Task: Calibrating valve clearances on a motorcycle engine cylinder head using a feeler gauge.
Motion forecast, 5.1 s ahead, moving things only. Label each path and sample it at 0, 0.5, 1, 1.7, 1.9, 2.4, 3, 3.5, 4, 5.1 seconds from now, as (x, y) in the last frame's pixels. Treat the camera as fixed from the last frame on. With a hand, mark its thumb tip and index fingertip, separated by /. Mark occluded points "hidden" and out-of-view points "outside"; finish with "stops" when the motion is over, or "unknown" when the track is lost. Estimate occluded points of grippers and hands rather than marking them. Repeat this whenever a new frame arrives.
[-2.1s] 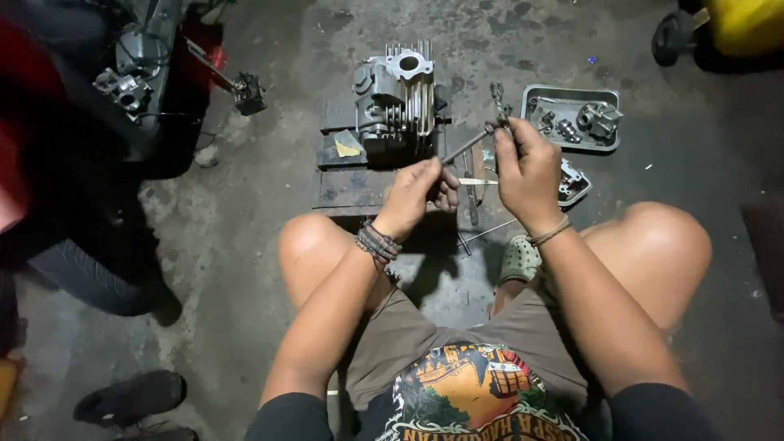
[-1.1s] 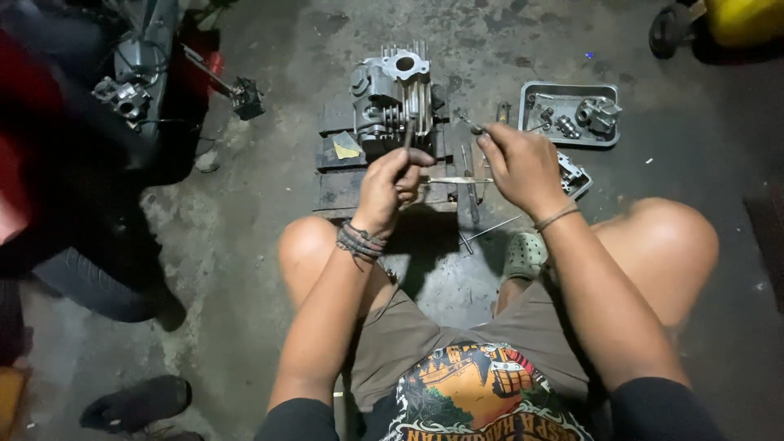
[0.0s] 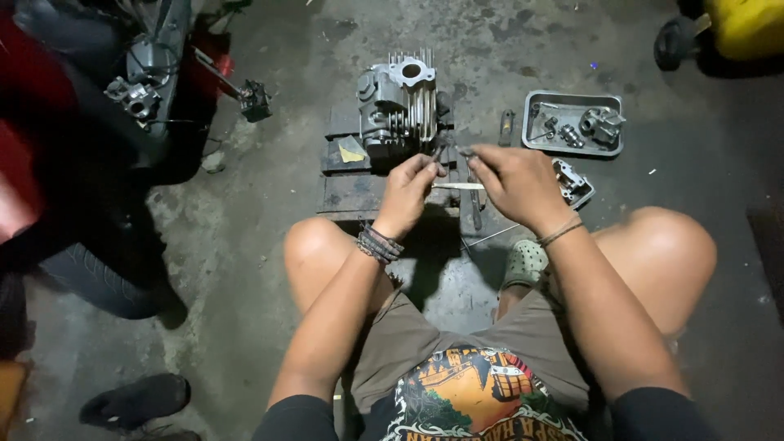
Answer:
left hand: (433, 166)/(445, 172) (425, 165)/(435, 173) (428, 168)/(440, 180) (427, 167)/(441, 180) (428, 166)/(441, 182) (439, 171)/(443, 185) stops
right hand: (479, 165)/(474, 153) (488, 169)/(484, 166) (493, 162)/(488, 157) (493, 164)/(489, 158) (489, 157)/(481, 150) (482, 167)/(477, 162) (495, 160)/(489, 155) (484, 164)/(478, 158) (492, 168)/(487, 162) (482, 164)/(474, 157)

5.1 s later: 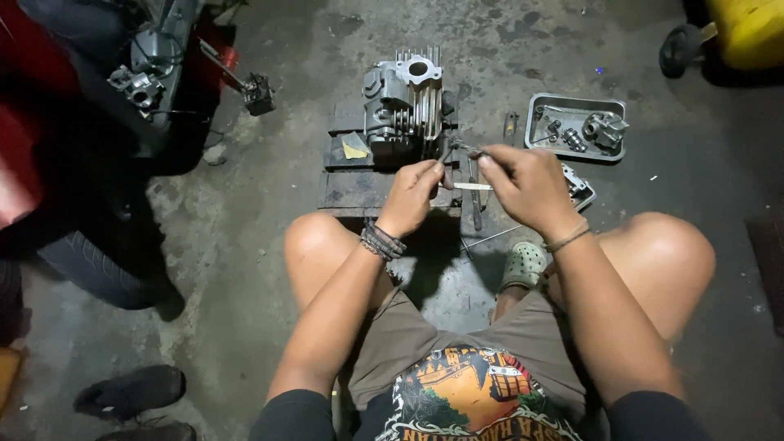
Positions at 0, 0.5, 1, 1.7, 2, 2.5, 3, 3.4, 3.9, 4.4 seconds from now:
small metal wrench: (474, 151) (490, 153) (495, 148) (502, 143) (502, 140) (499, 147) (487, 158) (490, 154) (492, 148) (487, 155)
left hand: (440, 167)/(446, 188) (438, 167)/(445, 188) (446, 176)/(446, 195) (435, 170)/(436, 189) (437, 174)/(436, 189) (441, 179)/(434, 191) (443, 177)/(436, 190) (434, 174)/(431, 188) (435, 176)/(428, 189) (439, 176)/(434, 186)
right hand: (488, 163)/(480, 156) (502, 164)/(501, 167) (506, 158)/(499, 160) (511, 154)/(502, 155) (509, 153)/(507, 151) (511, 157)/(503, 159) (498, 168)/(493, 171) (499, 164)/(498, 173) (502, 160)/(491, 164) (496, 165)/(486, 174)

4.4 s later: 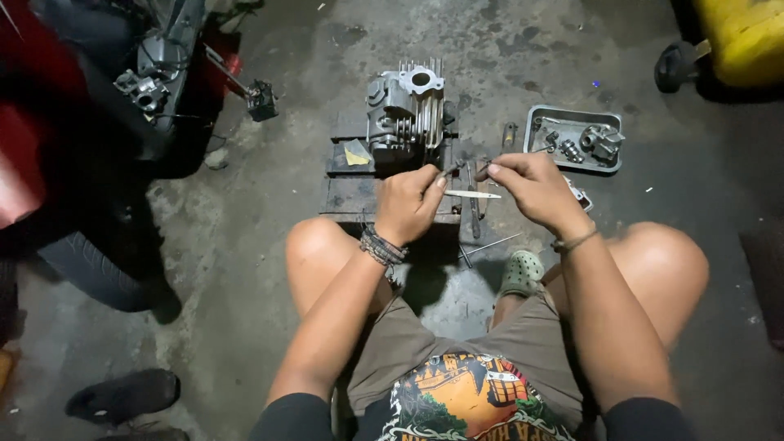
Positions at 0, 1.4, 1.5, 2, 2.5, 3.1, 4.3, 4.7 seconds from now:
small metal wrench: (486, 162) (495, 152) (479, 172) (503, 151) (487, 169) (500, 158) (476, 168) (477, 175)
left hand: (440, 181)/(434, 190) (441, 184)/(433, 194) (441, 183)/(433, 195) (443, 184)/(440, 186) (444, 183)/(439, 189) (443, 182)/(437, 190) (442, 173)/(449, 167) (443, 178)/(451, 173)
right hand: (495, 172)/(486, 180) (502, 164)/(492, 171) (490, 185)/(483, 183) (515, 165)/(508, 163) (500, 181)/(487, 183) (516, 170)/(502, 174) (484, 174)/(503, 195) (488, 179)/(499, 199)

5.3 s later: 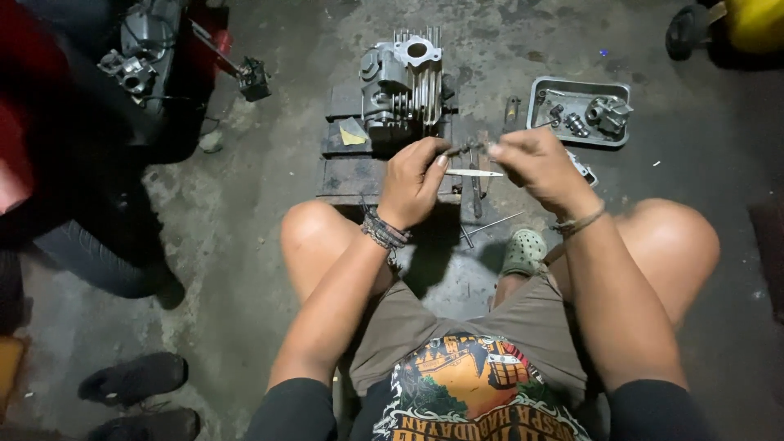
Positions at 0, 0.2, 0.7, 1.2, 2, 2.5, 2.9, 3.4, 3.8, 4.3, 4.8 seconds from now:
small metal wrench: (483, 146) (500, 135) (478, 153) (487, 146) (485, 146) (480, 156) (489, 144) (476, 158) (482, 149) (475, 155) (480, 148)
right hand: (490, 151)/(514, 176) (508, 140)/(531, 169) (485, 160)/(517, 180) (492, 150)/(520, 176) (496, 152)/(522, 173) (489, 161)/(516, 183) (498, 150)/(520, 172) (481, 163)/(512, 184) (491, 154)/(517, 176) (484, 161)/(509, 181) (489, 155)/(515, 178)

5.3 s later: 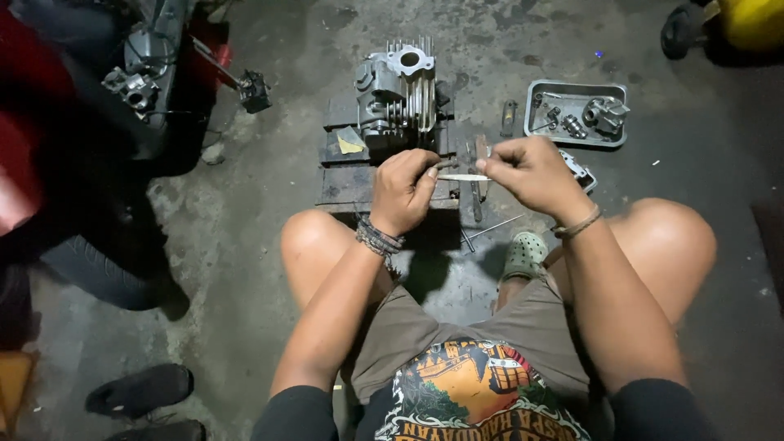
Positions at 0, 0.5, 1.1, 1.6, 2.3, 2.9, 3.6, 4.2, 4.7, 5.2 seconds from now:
left hand: (432, 170)/(439, 165) (431, 167)/(443, 165) (432, 170)/(437, 172) (435, 172)/(434, 179) stops

